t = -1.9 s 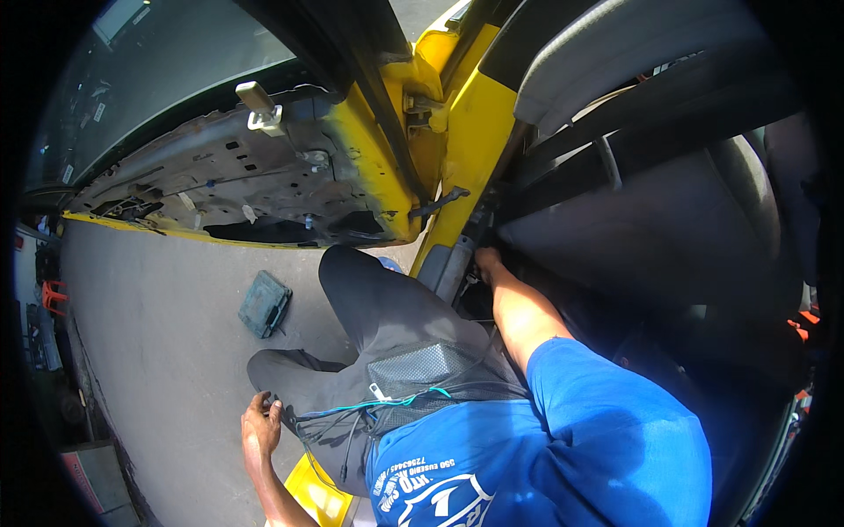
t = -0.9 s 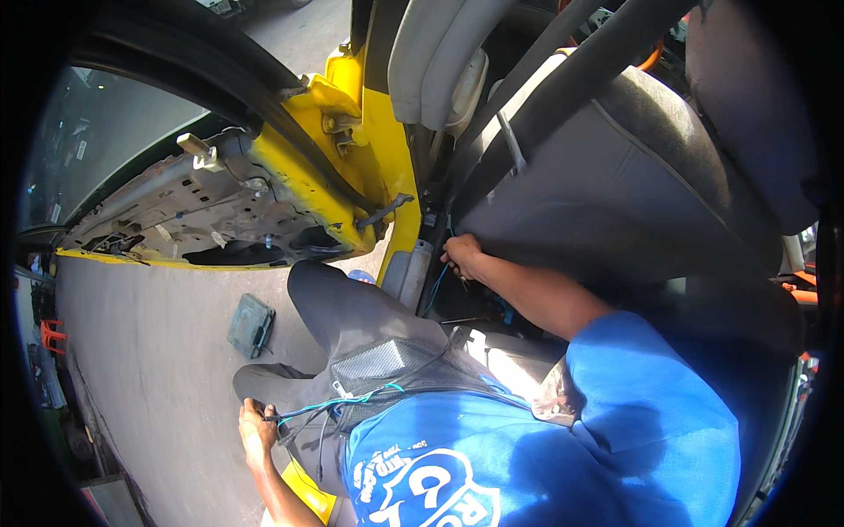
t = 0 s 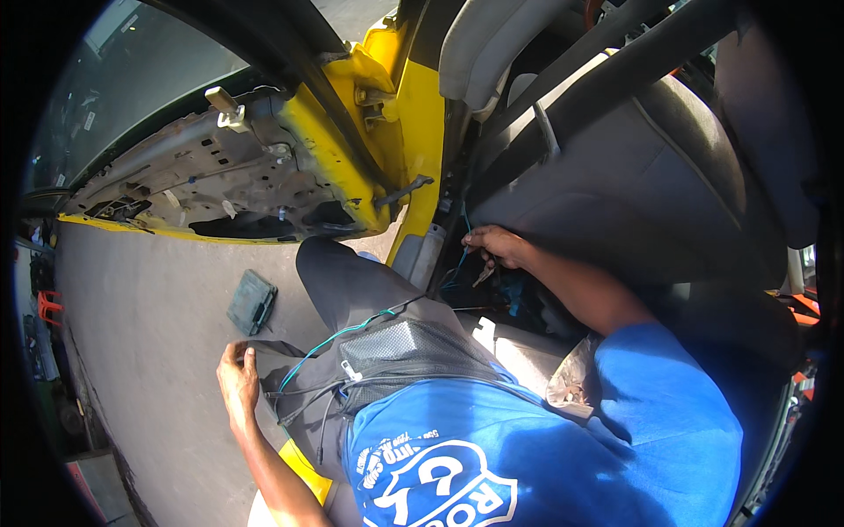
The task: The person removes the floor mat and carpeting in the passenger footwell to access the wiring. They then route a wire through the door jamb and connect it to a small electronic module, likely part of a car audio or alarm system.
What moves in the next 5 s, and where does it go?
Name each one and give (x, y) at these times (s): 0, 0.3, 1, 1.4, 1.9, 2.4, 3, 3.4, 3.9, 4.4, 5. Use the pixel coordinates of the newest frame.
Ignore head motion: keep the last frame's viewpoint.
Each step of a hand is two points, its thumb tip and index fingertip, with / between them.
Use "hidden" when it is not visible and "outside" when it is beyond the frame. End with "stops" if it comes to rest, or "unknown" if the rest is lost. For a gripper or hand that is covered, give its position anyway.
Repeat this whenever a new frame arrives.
blue-green wire with black end: (363, 324) (319, 351) (376, 312) (362, 316) (339, 318) (344, 315) (395, 264) (412, 261) (399, 275) (400, 267) (342, 321)
small black wire cutters: (484, 274) (488, 272) (477, 271) (464, 264) (472, 245) (469, 243) (473, 253) (470, 247) (452, 266) (446, 256) hidden
left hand: (255, 352)/(249, 348) (404, 310)/(400, 296) (243, 373)/(236, 373) (239, 396)/(233, 396) (249, 404)/(244, 402) (313, 336)/(314, 333) (377, 268)/(377, 257) (409, 265)/(403, 260) (402, 256)/(399, 257) (395, 253)/(391, 254) (393, 288)/(396, 275)
right hand: (468, 239)/(463, 244) (469, 243)/(463, 242) (454, 248)/(452, 248) (448, 238)/(449, 239) (454, 215)/(456, 217) (454, 212)/(456, 216) (448, 227)/(451, 232) (449, 222)/(449, 227) (426, 250)/(425, 253) (423, 234)/(418, 240) (456, 212)/(452, 215)

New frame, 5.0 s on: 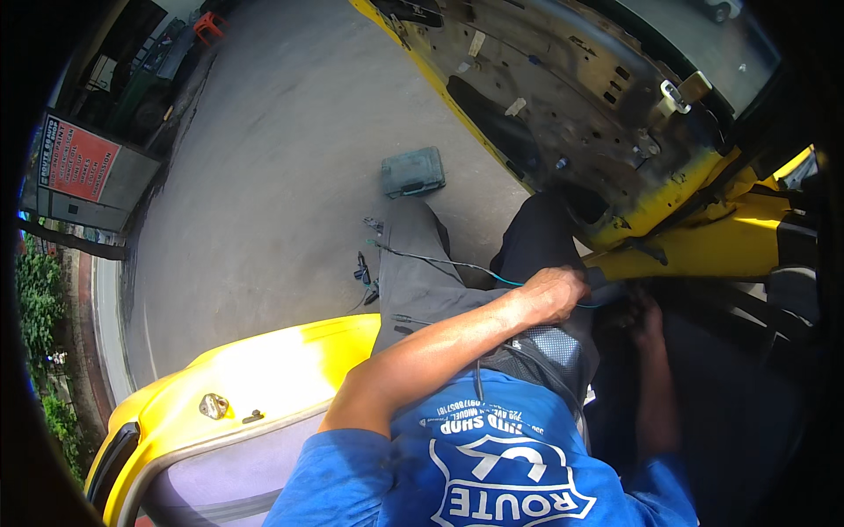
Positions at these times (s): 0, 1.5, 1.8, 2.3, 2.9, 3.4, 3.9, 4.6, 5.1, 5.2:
blue-green wire with black end: (508, 281) (507, 277) (524, 276) (515, 268) (508, 263) (492, 266) (490, 265) (501, 263) (500, 219) (449, 225)
small black wire cutters: hidden hidden (623, 335) (615, 324) (568, 353) (599, 344) (588, 316) (606, 298) (598, 335) (609, 328)
left hand: (571, 302)/(580, 295) (472, 278)/(477, 277) (461, 265)/(473, 264) (613, 295)/(609, 290) (604, 284)/(597, 282) (595, 283)/(594, 286) (599, 290)/(593, 291) (602, 293)/(597, 290) (502, 219)/(501, 215) (451, 219)/(453, 215)
right hand: (639, 290)/(634, 288) (636, 299)/(632, 301) (636, 303)/(631, 305) (627, 298)/(618, 296) (564, 362)/(574, 356) (596, 338)/(590, 338) (592, 317)/(585, 308) (593, 304)/(592, 312) (594, 344)/(596, 335) (600, 338)/(600, 328)

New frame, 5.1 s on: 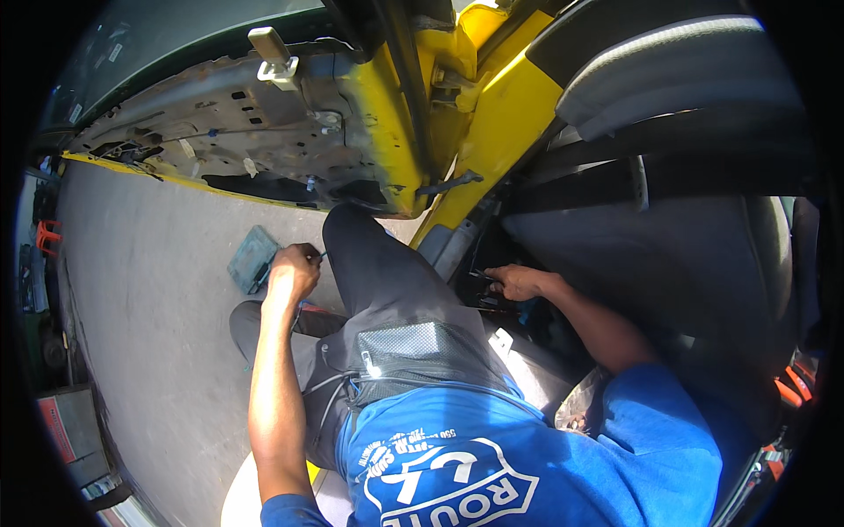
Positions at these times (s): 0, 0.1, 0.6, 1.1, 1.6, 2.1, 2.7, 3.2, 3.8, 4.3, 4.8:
blue-green wire with black end: (316, 260) (287, 294) (271, 297) (207, 392) hidden hidden hidden hidden hidden hidden hidden
small black wire cutters: (485, 277) (492, 263) (499, 257) (506, 250) (513, 244) (514, 238) (513, 225) (510, 227) (502, 242) (493, 241) (491, 235)
left hand: (316, 259)/(316, 255) (284, 288)/(286, 282) (296, 337)/(285, 327) (210, 394)/(201, 395) (470, 254)/(481, 242) (491, 245)/(493, 235) (490, 235)/(487, 230) (486, 231)/(486, 226) (482, 236)/(480, 231) (480, 234)/(479, 226) (479, 234)/(479, 233)
right hand: (486, 288)/(484, 277) (490, 277)/(485, 268) (481, 242)/(477, 243) (502, 240)/(500, 242) (509, 252)/(507, 250) (501, 243)/(497, 240) (498, 232)/(499, 234) (497, 236)/(497, 240) (498, 255)/(486, 240) (491, 256)/(489, 234) (494, 250)/(491, 229)

